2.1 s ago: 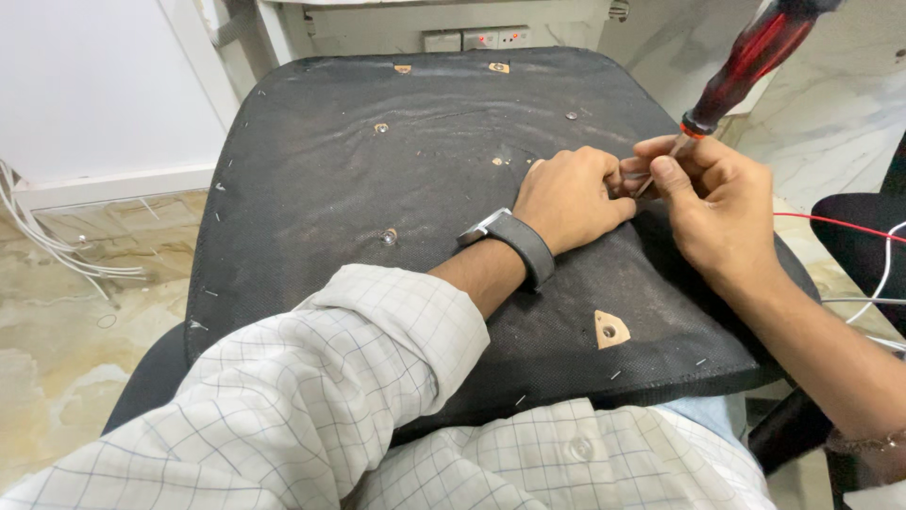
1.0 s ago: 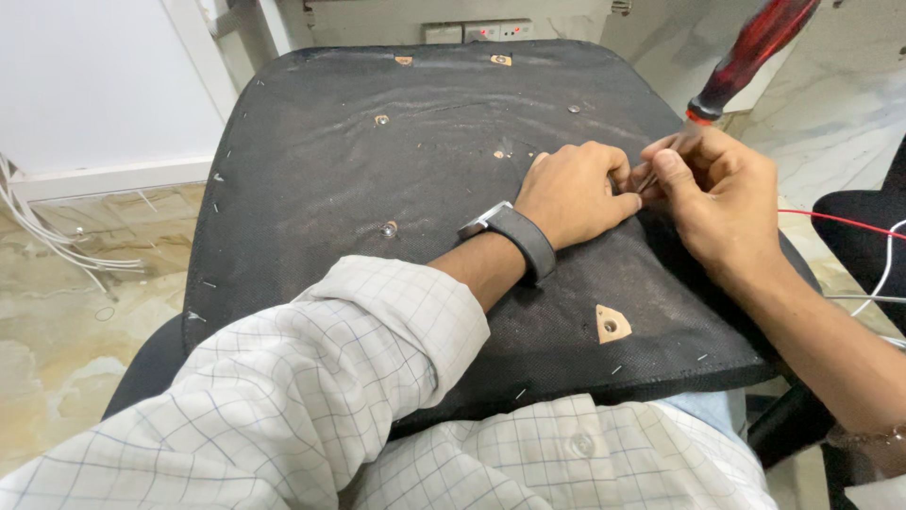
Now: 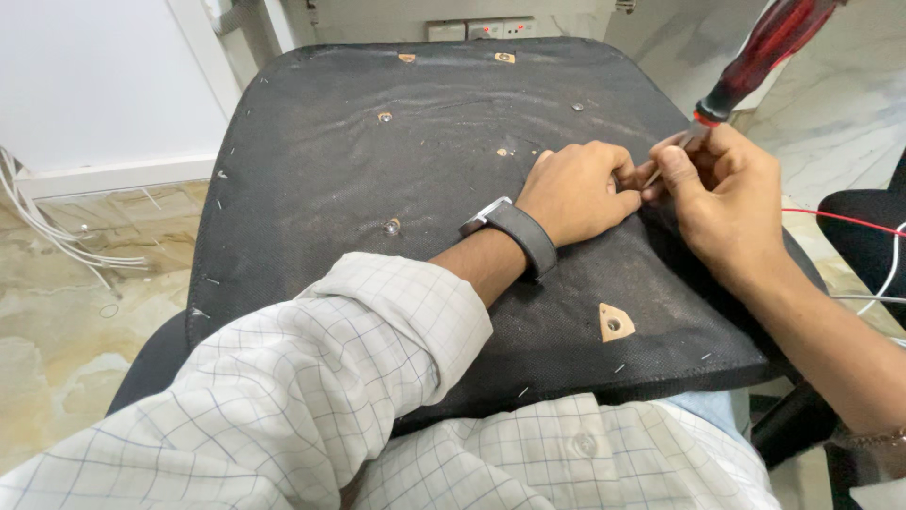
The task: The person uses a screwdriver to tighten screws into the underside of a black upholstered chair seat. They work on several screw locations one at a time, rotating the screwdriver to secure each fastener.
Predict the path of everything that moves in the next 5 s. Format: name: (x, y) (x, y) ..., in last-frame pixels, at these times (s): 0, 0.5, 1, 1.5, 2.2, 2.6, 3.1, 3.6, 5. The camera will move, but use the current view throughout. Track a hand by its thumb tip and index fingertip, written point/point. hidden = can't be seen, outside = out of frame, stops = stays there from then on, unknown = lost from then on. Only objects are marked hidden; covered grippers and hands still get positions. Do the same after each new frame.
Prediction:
red and black screwdriver: (736, 82) (746, 94) (729, 76) (721, 78) (719, 82) (731, 81) (720, 74) (723, 76) (723, 86)

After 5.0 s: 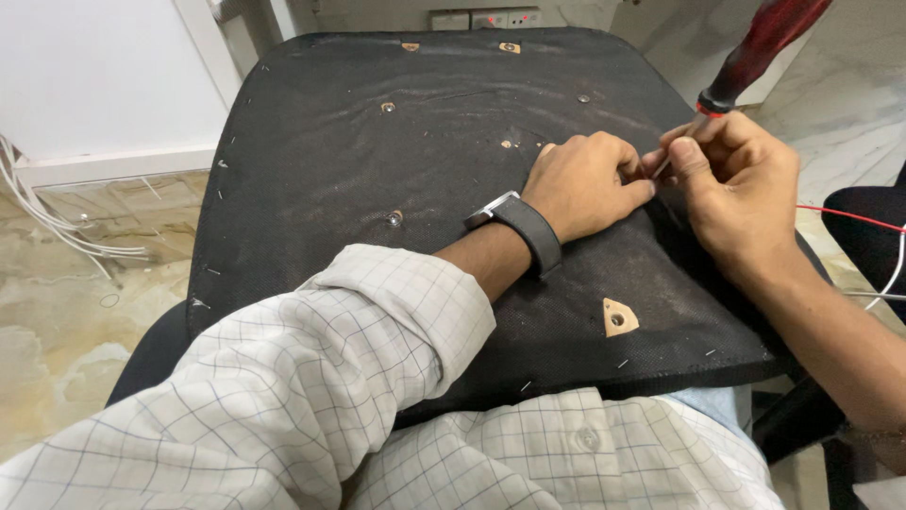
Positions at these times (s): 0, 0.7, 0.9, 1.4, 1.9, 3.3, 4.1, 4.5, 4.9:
red and black screwdriver: (736, 74) (757, 76) (753, 75) (771, 93) (775, 120) (636, 76) (595, 83) (612, 87) (614, 92)
black upholstered chair seat: (481, 194) (481, 194) (481, 194) (481, 194) (499, 197) (591, 149) stops
small metal screw: (395, 218) (395, 218) (395, 218) (395, 218) (395, 218) (494, 209) (486, 182) (494, 178) (499, 184)
left hand: (646, 193)/(629, 188) (646, 193)/(631, 186) (652, 189)/(631, 189) (635, 214)/(611, 202) (344, 350)/(346, 271) (490, 224)/(482, 207) (484, 193)/(459, 191) (492, 191)/(479, 180) (500, 198)/(484, 184)
right hand: (675, 135)/(675, 146) (675, 139)/(669, 141) (693, 127)/(672, 142) (698, 130)/(669, 163) (684, 160)/(667, 178) (582, 102)/(569, 149) (521, 118)/(494, 163) (535, 122)/(510, 161) (537, 130)/(512, 166)

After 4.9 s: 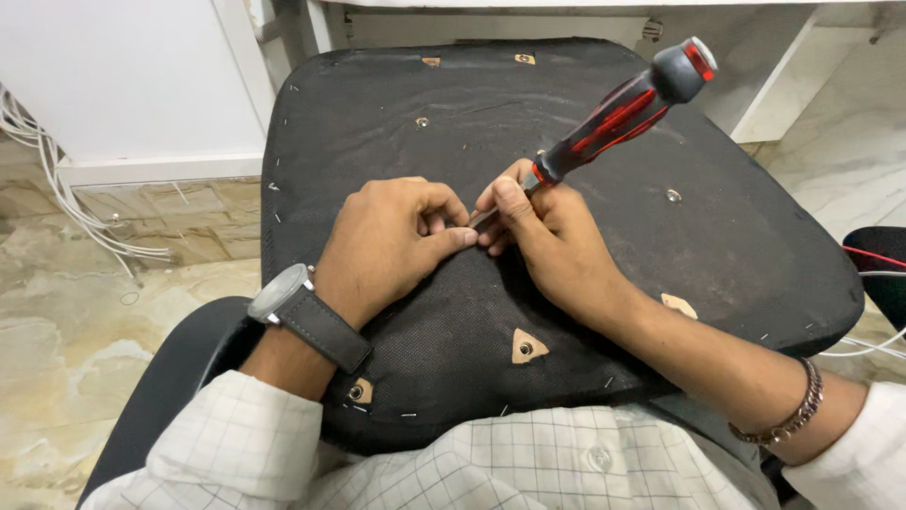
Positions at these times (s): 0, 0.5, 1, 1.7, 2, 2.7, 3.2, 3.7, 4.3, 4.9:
red and black screwdriver: (580, 144) (568, 141) (583, 132) (555, 123) (534, 120) (516, 97) (507, 100) (520, 98) (511, 96) (508, 93)
left hand: (473, 239)/(459, 224) (466, 235)/(453, 227) (465, 234)/(455, 229) (466, 237)/(455, 234) (457, 241)/(445, 238) (474, 225)/(455, 226) stops
right hand: (505, 179)/(484, 209) (498, 177)/(479, 201) (571, 129)/(563, 165) (488, 175)/(495, 140) (482, 168)/(499, 150) (484, 165)/(470, 153) (478, 168)/(466, 166) stops

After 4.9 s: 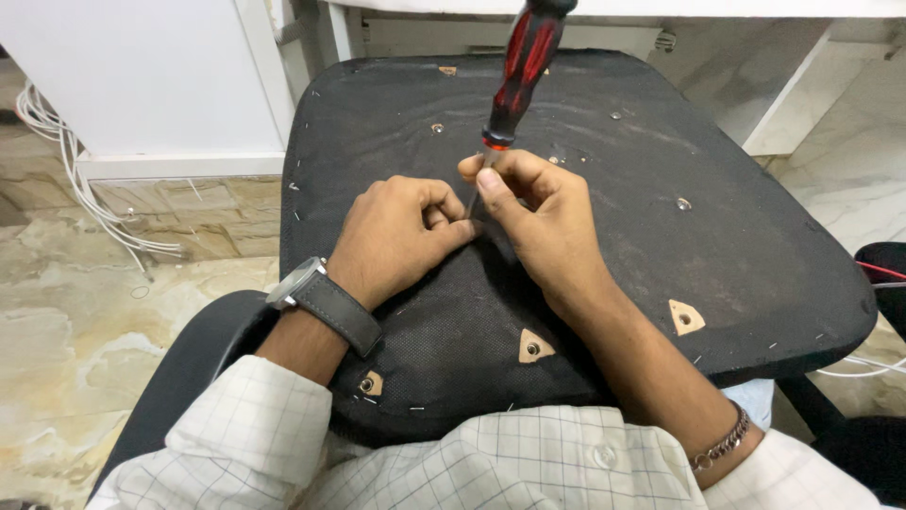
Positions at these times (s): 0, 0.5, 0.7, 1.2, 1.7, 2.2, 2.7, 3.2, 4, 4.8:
red and black screwdriver: (511, 102) (516, 108) (507, 100) (514, 104) (527, 111) (507, 100) (523, 98) (506, 103) (502, 98) (520, 110)
right hand: (481, 177)/(469, 173) (473, 181)/(484, 195) (475, 183)/(467, 185) (480, 182)/(468, 185) (482, 182)/(489, 191) (474, 186)/(485, 188) (482, 179)/(471, 180) (479, 185)/(476, 190) (471, 184)/(468, 181) (477, 185)/(480, 193)

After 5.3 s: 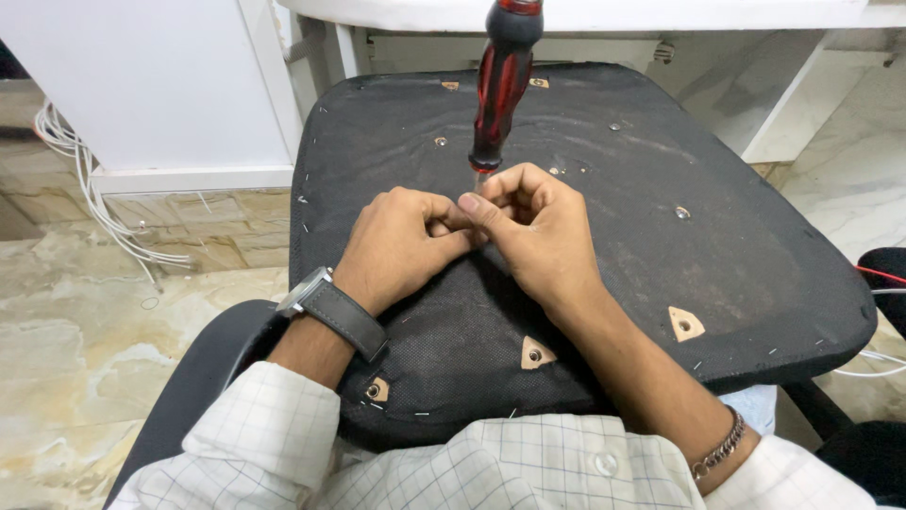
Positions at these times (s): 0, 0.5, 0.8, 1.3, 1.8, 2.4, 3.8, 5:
red and black screwdriver: (494, 119) (497, 118) (510, 114) (515, 114) (515, 114) (493, 115) (516, 116) (522, 113)

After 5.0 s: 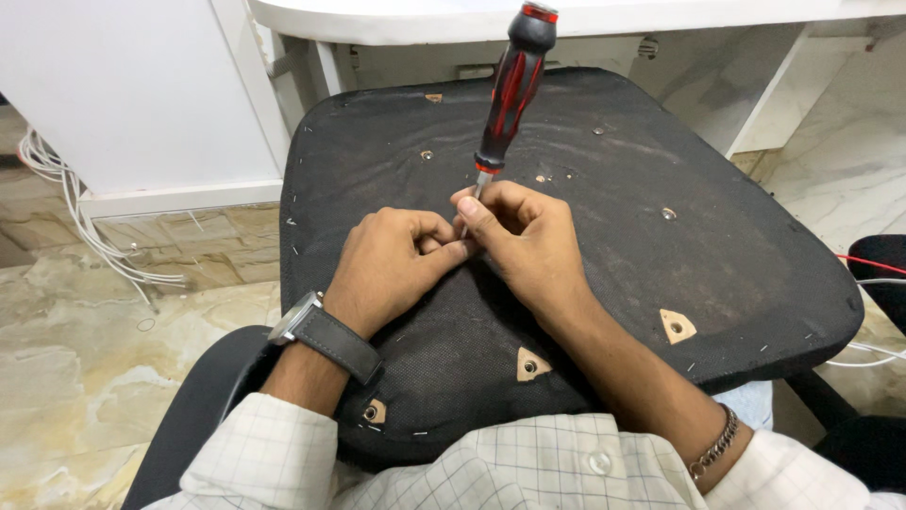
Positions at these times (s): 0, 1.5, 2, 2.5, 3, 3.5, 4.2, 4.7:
red and black screwdriver: (503, 125) (479, 136) (462, 136) (484, 136) (502, 136) (489, 140) (490, 137) (501, 138)
right hand: (466, 204)/(458, 208) (453, 205)/(465, 212) (451, 210)/(449, 215) (449, 211)/(470, 222) (458, 204)/(471, 213) (453, 207)/(462, 218) (463, 203)/(458, 208) (463, 204)/(468, 213)

